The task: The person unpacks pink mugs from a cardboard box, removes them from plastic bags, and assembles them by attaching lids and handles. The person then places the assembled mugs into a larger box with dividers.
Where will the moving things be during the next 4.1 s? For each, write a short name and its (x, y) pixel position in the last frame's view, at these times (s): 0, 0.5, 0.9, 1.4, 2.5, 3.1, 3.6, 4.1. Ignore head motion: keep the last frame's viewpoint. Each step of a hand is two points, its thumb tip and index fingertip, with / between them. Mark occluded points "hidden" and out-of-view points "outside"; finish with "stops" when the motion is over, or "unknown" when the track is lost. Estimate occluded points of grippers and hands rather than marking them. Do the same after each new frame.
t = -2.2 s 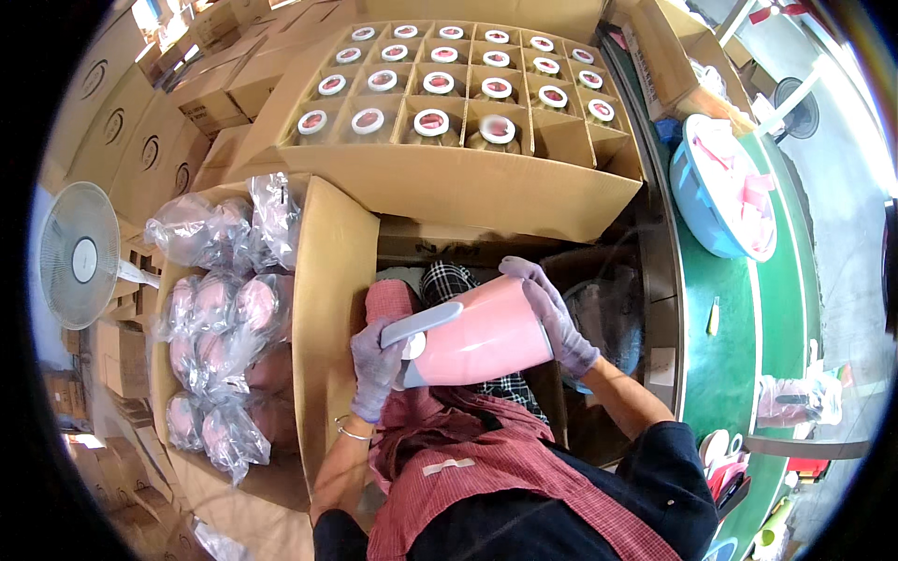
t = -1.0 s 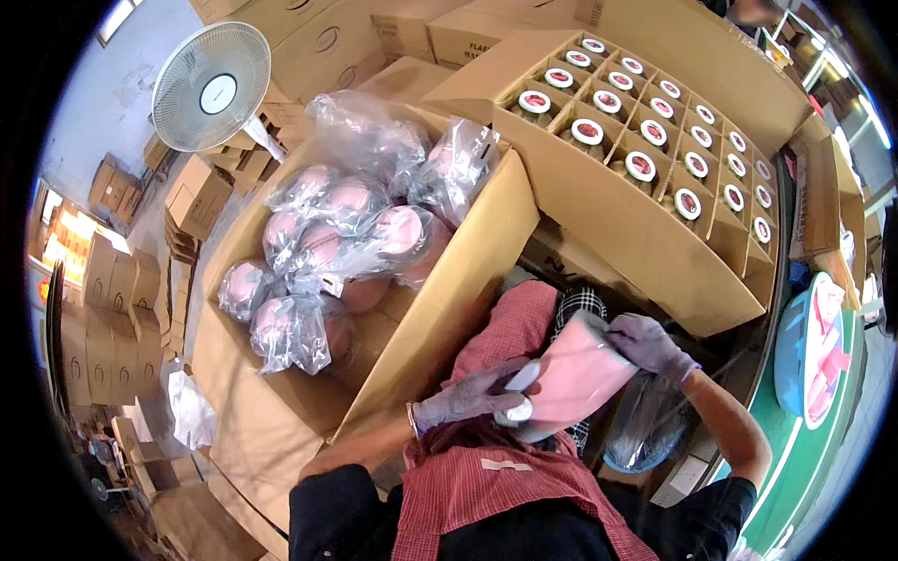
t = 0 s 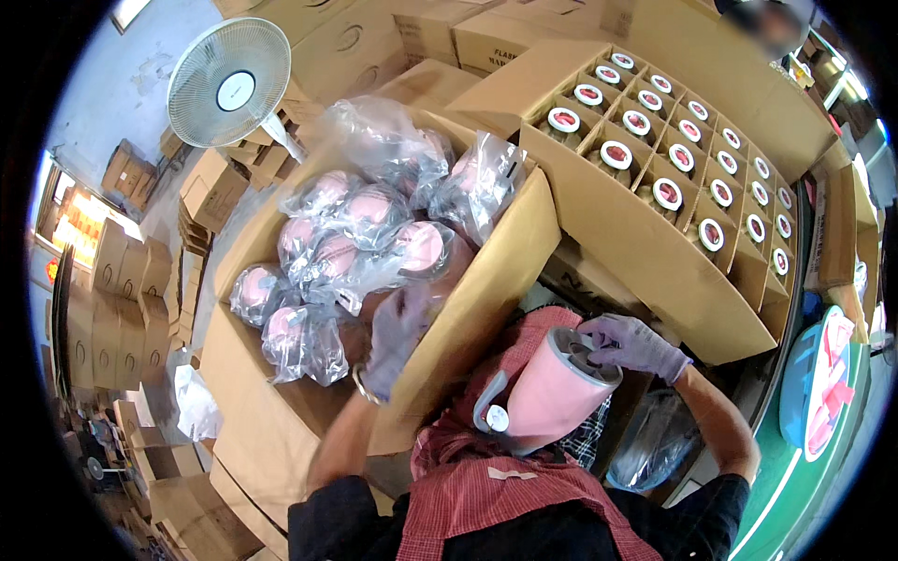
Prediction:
pink jug with grey handle: (553, 394) (553, 396) (553, 396) (553, 396) (569, 386) (679, 440) (781, 542) (783, 541)
clear plastic bag: (420, 255) (433, 188) (603, 219) (592, 308) (582, 387) (711, 434) (787, 544) hidden
left hand: (430, 302)/(435, 302) (358, 143)/(374, 141) (603, 302)/(591, 241) (540, 285)/(555, 282) (482, 391)/(482, 376) (657, 342)/(667, 338) (515, 289)/(521, 282) (423, 261)/(406, 205)
right hand: (592, 353)/(582, 334) (534, 316)/(543, 244) (626, 260)/(623, 252) (620, 329)/(628, 327) (501, 457)/(494, 445) (669, 400)/(680, 386) unknown

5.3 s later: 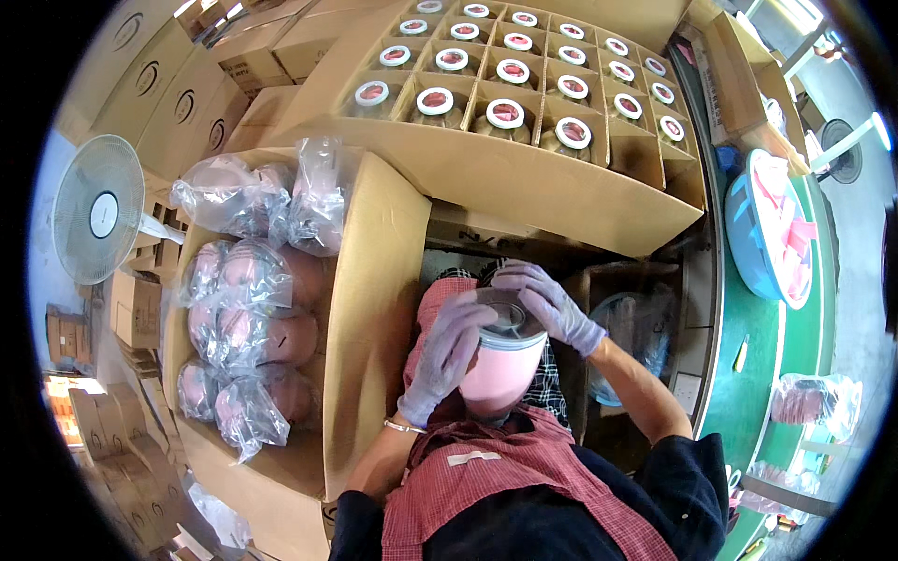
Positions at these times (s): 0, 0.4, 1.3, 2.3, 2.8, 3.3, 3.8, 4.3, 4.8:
round grey jug base: (502, 314) (502, 316) (587, 204) (671, 169) (671, 169) (671, 169) (664, 167) (526, 223) (494, 317)
silver glass flask liner with white cap: (571, 139) (571, 139) (571, 139) (523, 196) (486, 290) (488, 325) (486, 321) (493, 330) hidden
left hand: (477, 333)/(485, 309) (490, 350)/(486, 308) (517, 296)/(522, 253) (460, 174)/(519, 171) (473, 274)/(482, 237) (499, 339)/(475, 314) (470, 310)/(500, 315) (515, 264)/(518, 204) (480, 342)/(500, 315)
right hand: (521, 301)/(502, 287) (506, 287)/(496, 270) (601, 207)/(601, 173) (535, 239)/(535, 169) (536, 301)/(529, 265) (538, 307)/(533, 282) (664, 166)/(671, 136) (522, 229)/(512, 205) (494, 291)/(482, 274)

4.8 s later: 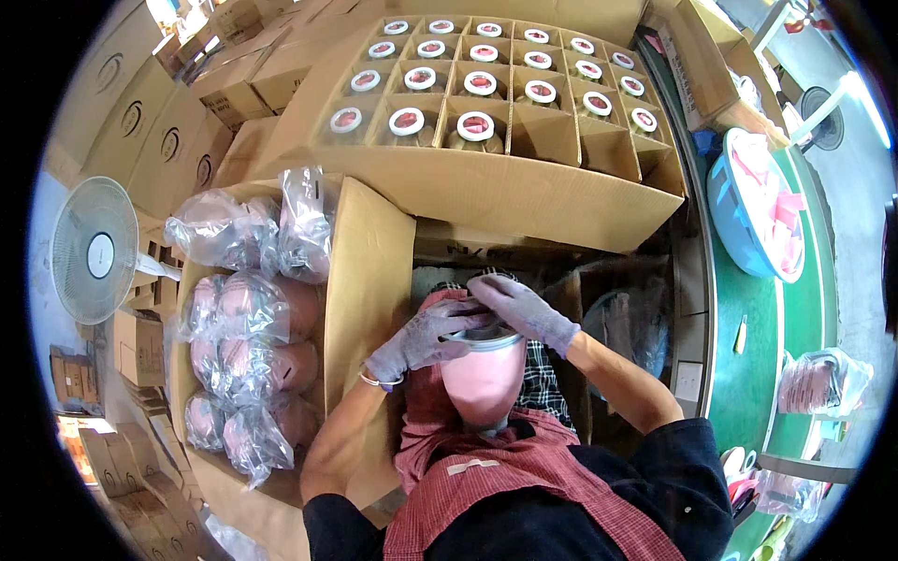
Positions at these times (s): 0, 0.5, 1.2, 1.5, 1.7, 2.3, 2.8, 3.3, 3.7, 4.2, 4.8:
pink jug with grey handle: (483, 376) (515, 382) (526, 357) (525, 350) (533, 333) (522, 346) (517, 345) (478, 401) (495, 388) (479, 367) (481, 371)
clear plastic bag: (305, 222) (305, 222) (305, 222) (305, 222) (305, 222) (305, 222) (305, 222) (305, 222) (305, 222) (305, 222) (308, 108)
round grey jug base: (483, 324) (555, 356) (583, 340) (586, 330) (596, 334) (583, 327) (573, 321) (494, 358) (533, 338) (481, 309) (480, 316)
left hand: (472, 350)/(489, 322) (468, 359)/(467, 352) (462, 331)/(463, 327) (472, 329)/(468, 324) (484, 339)/(483, 322) (455, 333)/(455, 327) (436, 336)/(439, 342) (457, 344)/(470, 356) (457, 360)/(469, 364) (303, 273)/(298, 276) (219, 156)/(244, 138)
right hand: (482, 299)/(470, 284) (571, 373)/(558, 351) (591, 313)/(576, 287) (584, 312)/(571, 289) (573, 313)/(557, 294) (579, 293)/(555, 277) (571, 312)/(549, 282) (544, 370)/(513, 376) (519, 351)/(528, 336) (479, 315)/(464, 307) (392, 255)/(363, 196)

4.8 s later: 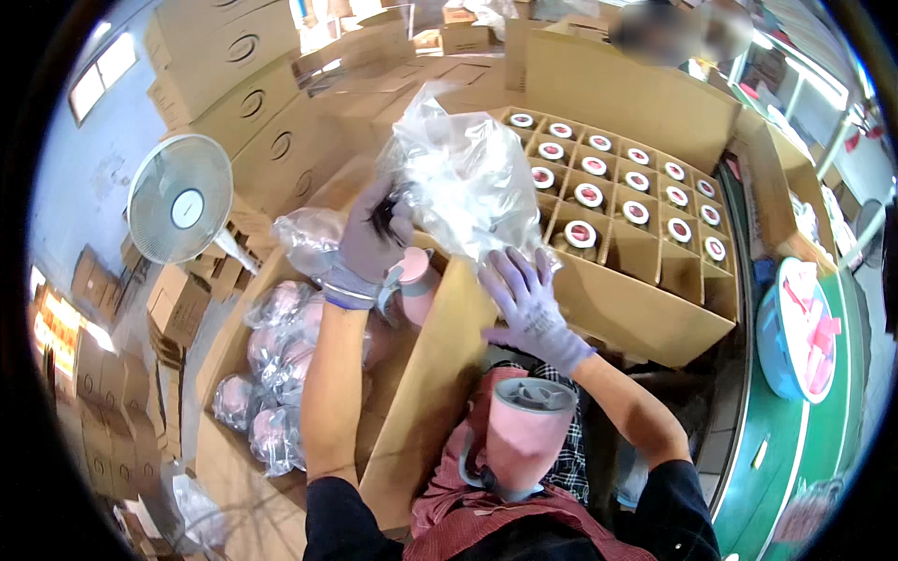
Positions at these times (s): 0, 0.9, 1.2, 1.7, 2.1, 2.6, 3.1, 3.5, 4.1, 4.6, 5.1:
pink jug with grey handle: (526, 439) (526, 439) (526, 439) (526, 439) (526, 439) (526, 439) (525, 424) (695, 497) hidden hidden hidden
pink jug with grey handle: (415, 286) (415, 286) (415, 286) (415, 286) (415, 286) (415, 286) (415, 286) (415, 286) (415, 286) (403, 282) (554, 354)
clear plastic bag: (460, 180) (618, 319) (618, 348) (615, 389) (619, 397) (589, 419) (534, 430) (717, 468) hidden hidden hidden
round grey jug base: (533, 396) (533, 396) (533, 396) (533, 396) hidden hidden hidden hidden hidden hidden (586, 272)
left hand: (371, 188)/(396, 182) (494, 329)/(505, 328) (502, 332)/(517, 344) (491, 403)/(495, 391) (501, 407)/(500, 379) (454, 445)/(456, 434) (485, 470)/(486, 463) (657, 433)/(682, 392) (395, 317)/(400, 307) (423, 278)/(395, 247) (483, 393)/(478, 358)
right hand: (490, 324)/(485, 269) (590, 359)/(592, 339) (577, 372)/(587, 349) (586, 427)/(588, 404) (585, 438)/(582, 412) (561, 476)/(552, 463) (534, 475)/(549, 446) (644, 433)/(652, 406) (833, 463)/(837, 464) (763, 358)/(783, 331) (597, 318)/(604, 300)

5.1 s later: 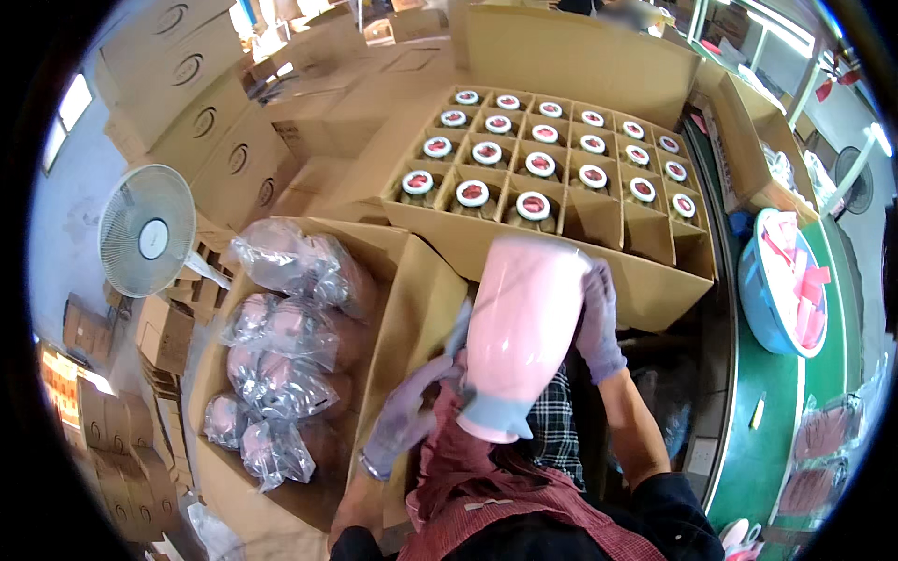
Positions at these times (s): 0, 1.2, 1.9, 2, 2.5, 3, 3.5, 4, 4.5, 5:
pink jug with grey handle: (516, 337) (513, 426) stops
round grey jug base: (540, 247) (519, 386) (515, 383) (516, 373) (632, 224) (637, 234) (637, 234) (637, 234) (635, 232) (521, 292)
silver glass flask liner with white cap: (532, 210) (532, 210) (532, 210) (532, 210) (532, 210) (537, 207) (514, 306) (513, 392) stops
left hand: (447, 385)/(439, 349) (486, 381)/(503, 371) (492, 380)/(499, 365) (481, 361)/(492, 357) (521, 359)/(521, 329) (511, 358)/(518, 340) (479, 272)/(518, 272) (509, 407)/(524, 374) (511, 405)/(524, 389) (519, 322)/(524, 292)
right hand: (557, 294)/(562, 274) (528, 364)/(523, 332) (524, 374)/(521, 357) (527, 358)/(529, 328) (622, 244)/(634, 211) (538, 211)/(532, 182) (520, 375)/(513, 336) (563, 379)/(559, 357) (625, 254)/(627, 230) (528, 306)/(535, 273)

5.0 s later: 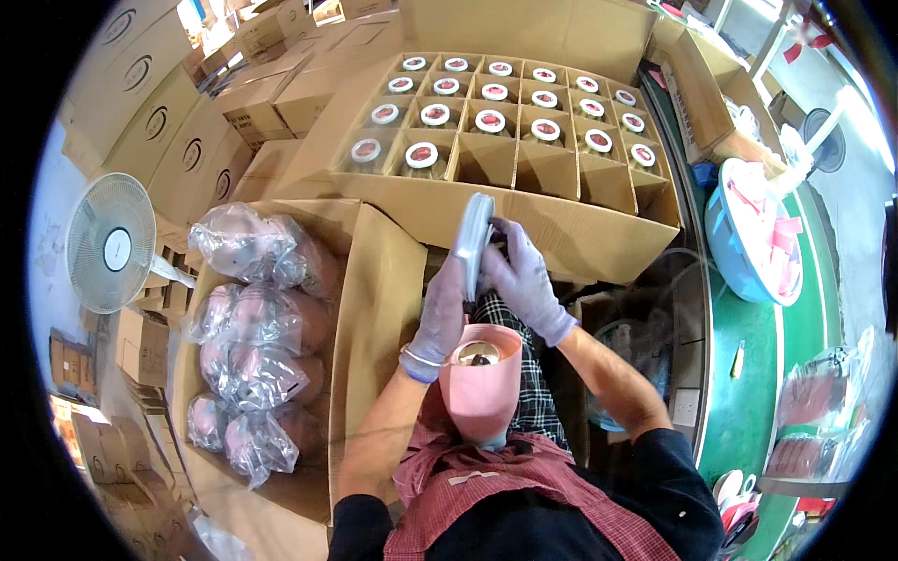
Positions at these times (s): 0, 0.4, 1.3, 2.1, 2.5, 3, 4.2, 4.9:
pink jug with grey handle: (480, 386) (479, 389) (515, 409) (533, 390) (536, 362) (534, 360) (498, 404) (477, 388)
round grey jug base: (473, 247) (478, 336) (564, 390) (604, 382) (600, 348) (599, 361) (517, 367) (490, 333)
left hand: (475, 279)/(478, 248) (469, 359)/(475, 327) (459, 373)/(461, 364) (487, 367)/(481, 360) (481, 355)/(476, 344) (471, 363)/(473, 344) (470, 383)/(474, 388) (419, 409)/(422, 397)
right hand: (483, 262)/(488, 228) (508, 296)/(503, 290) (569, 403)/(560, 383) (604, 344)/(577, 332) (594, 315)/(570, 299) (587, 307)/(558, 308) (549, 380)/(524, 369) (510, 337)/(494, 330)

